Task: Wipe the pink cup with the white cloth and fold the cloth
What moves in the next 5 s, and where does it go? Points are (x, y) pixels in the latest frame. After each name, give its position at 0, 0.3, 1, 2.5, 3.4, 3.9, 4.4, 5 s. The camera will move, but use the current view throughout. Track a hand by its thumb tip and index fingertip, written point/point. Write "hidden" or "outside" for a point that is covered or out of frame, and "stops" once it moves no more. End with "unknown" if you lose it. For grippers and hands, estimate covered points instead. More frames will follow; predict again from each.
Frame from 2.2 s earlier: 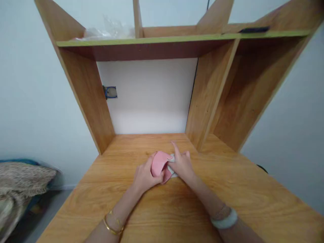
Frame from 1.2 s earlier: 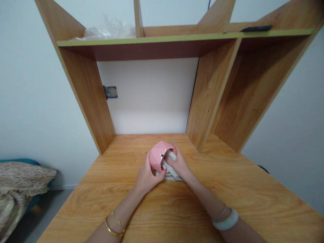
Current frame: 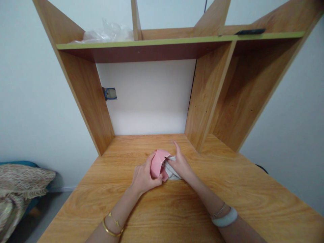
pink faceted cup: (160, 165) (160, 158) (159, 158) (160, 166) (159, 160) (160, 157) (159, 163) (161, 165)
left hand: (161, 176)/(155, 152) (160, 167)/(143, 147) (162, 170)/(148, 149) (162, 172)/(157, 153) (158, 166)/(148, 147) (161, 170)/(150, 149) (160, 173)/(156, 155) (161, 174)/(158, 156)
right hand: (167, 158)/(173, 142) (168, 154)/(175, 141) (164, 158)/(174, 143) (165, 165)/(172, 145) (170, 158)/(173, 145) (164, 158)/(170, 144) (165, 159)/(173, 142) (167, 161)/(170, 142)

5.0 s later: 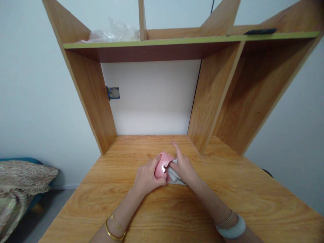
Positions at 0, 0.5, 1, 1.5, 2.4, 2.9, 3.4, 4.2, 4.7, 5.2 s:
pink faceted cup: (164, 167) (166, 167) (164, 168) (164, 157) (165, 165) (163, 158) (161, 162) (146, 156) (157, 153) (168, 150)
white cloth: (175, 175) (177, 179) (175, 177) (173, 174) (175, 178) (171, 174) (170, 177) (165, 175) (168, 177) (168, 177)
left hand: (164, 175)/(161, 157) (166, 179)/(163, 158) (164, 176)/(162, 156) (167, 174)/(153, 149) (165, 176)/(158, 152) (159, 167)/(149, 146) (164, 172)/(154, 151) (144, 154)/(145, 158) (155, 159)/(144, 150) (162, 169)/(155, 151)
right hand: (170, 162)/(173, 143) (169, 167)/(174, 147) (171, 164)/(168, 146) (173, 155)/(175, 145) (171, 160)/(175, 146) (173, 158)/(173, 146) (168, 159)/(173, 146) (164, 163)/(168, 150) (172, 155)/(169, 144) (180, 152)/(178, 141)

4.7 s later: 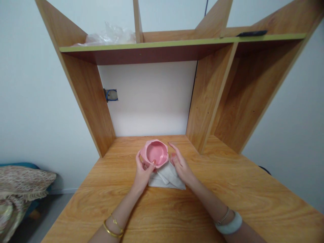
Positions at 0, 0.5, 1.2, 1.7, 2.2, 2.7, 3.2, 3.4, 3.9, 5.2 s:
pink faceted cup: (155, 154) (167, 151) (191, 152) (188, 152) (191, 152) stops
white cloth: (166, 178) (166, 178) (166, 178) (166, 176) (174, 176) (178, 177) (179, 177) (180, 177) (184, 178) (186, 178)
left hand: (154, 160)/(143, 151) (161, 170)/(154, 152) (155, 166)/(156, 160) (157, 167)/(156, 170) (162, 171)/(165, 168) (151, 183)/(159, 174) (152, 170)/(154, 171) (152, 167)/(155, 167) (154, 180)/(160, 180) (153, 176)/(162, 174)
right hand: (170, 155)/(168, 145) (178, 153)/(177, 142) (200, 151)/(197, 145) (190, 147)/(189, 144) (189, 166)/(189, 155) (206, 186)/(199, 175) (207, 184)/(203, 183) (213, 180)/(207, 180) (216, 175)/(217, 177) (217, 174)/(221, 174)

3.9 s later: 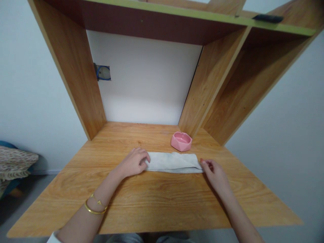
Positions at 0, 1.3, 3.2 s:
white cloth: (173, 163) (175, 163) (188, 158)
right hand: (201, 162)/(201, 164) (202, 161)/(206, 161) (199, 147)/(198, 147)

